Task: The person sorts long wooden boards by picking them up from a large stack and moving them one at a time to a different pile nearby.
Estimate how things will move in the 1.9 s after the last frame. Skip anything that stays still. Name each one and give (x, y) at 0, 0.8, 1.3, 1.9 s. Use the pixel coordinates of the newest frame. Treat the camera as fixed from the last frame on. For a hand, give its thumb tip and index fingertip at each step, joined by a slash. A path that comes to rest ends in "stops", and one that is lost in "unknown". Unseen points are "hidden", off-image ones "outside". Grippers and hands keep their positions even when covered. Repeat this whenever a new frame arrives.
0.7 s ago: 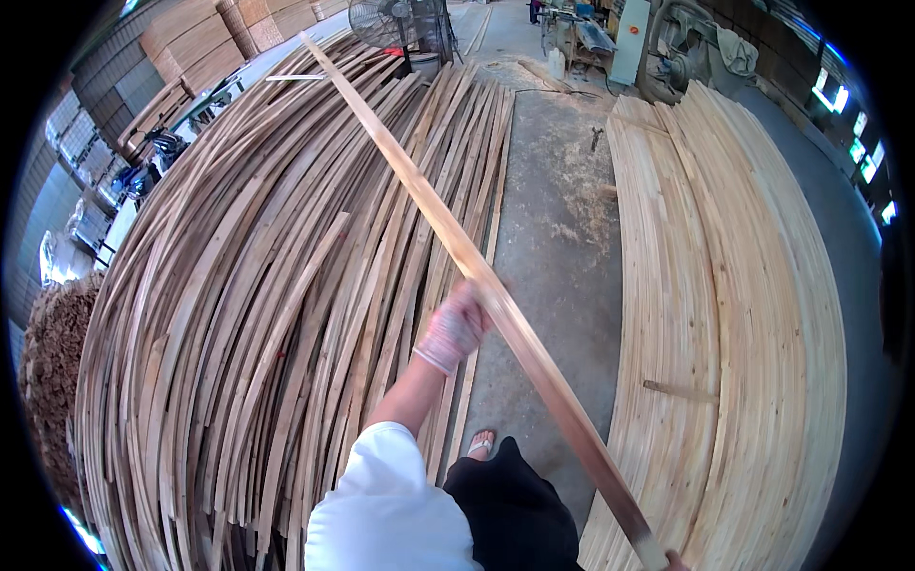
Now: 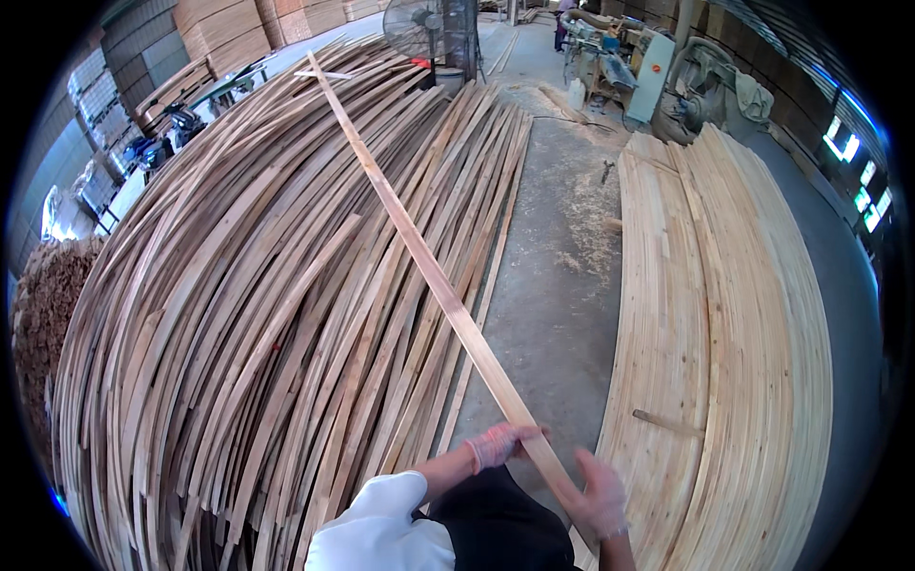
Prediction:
long narrow wooden board: (433, 276) (533, 270) hidden hidden
left hand: (537, 429)/(544, 432) (620, 458)/(634, 432) outside (297, 388)/(297, 383)
right hand: (558, 482)/(574, 457) (678, 503)/(671, 488) (598, 413)/(588, 404) (502, 456)/(506, 452)

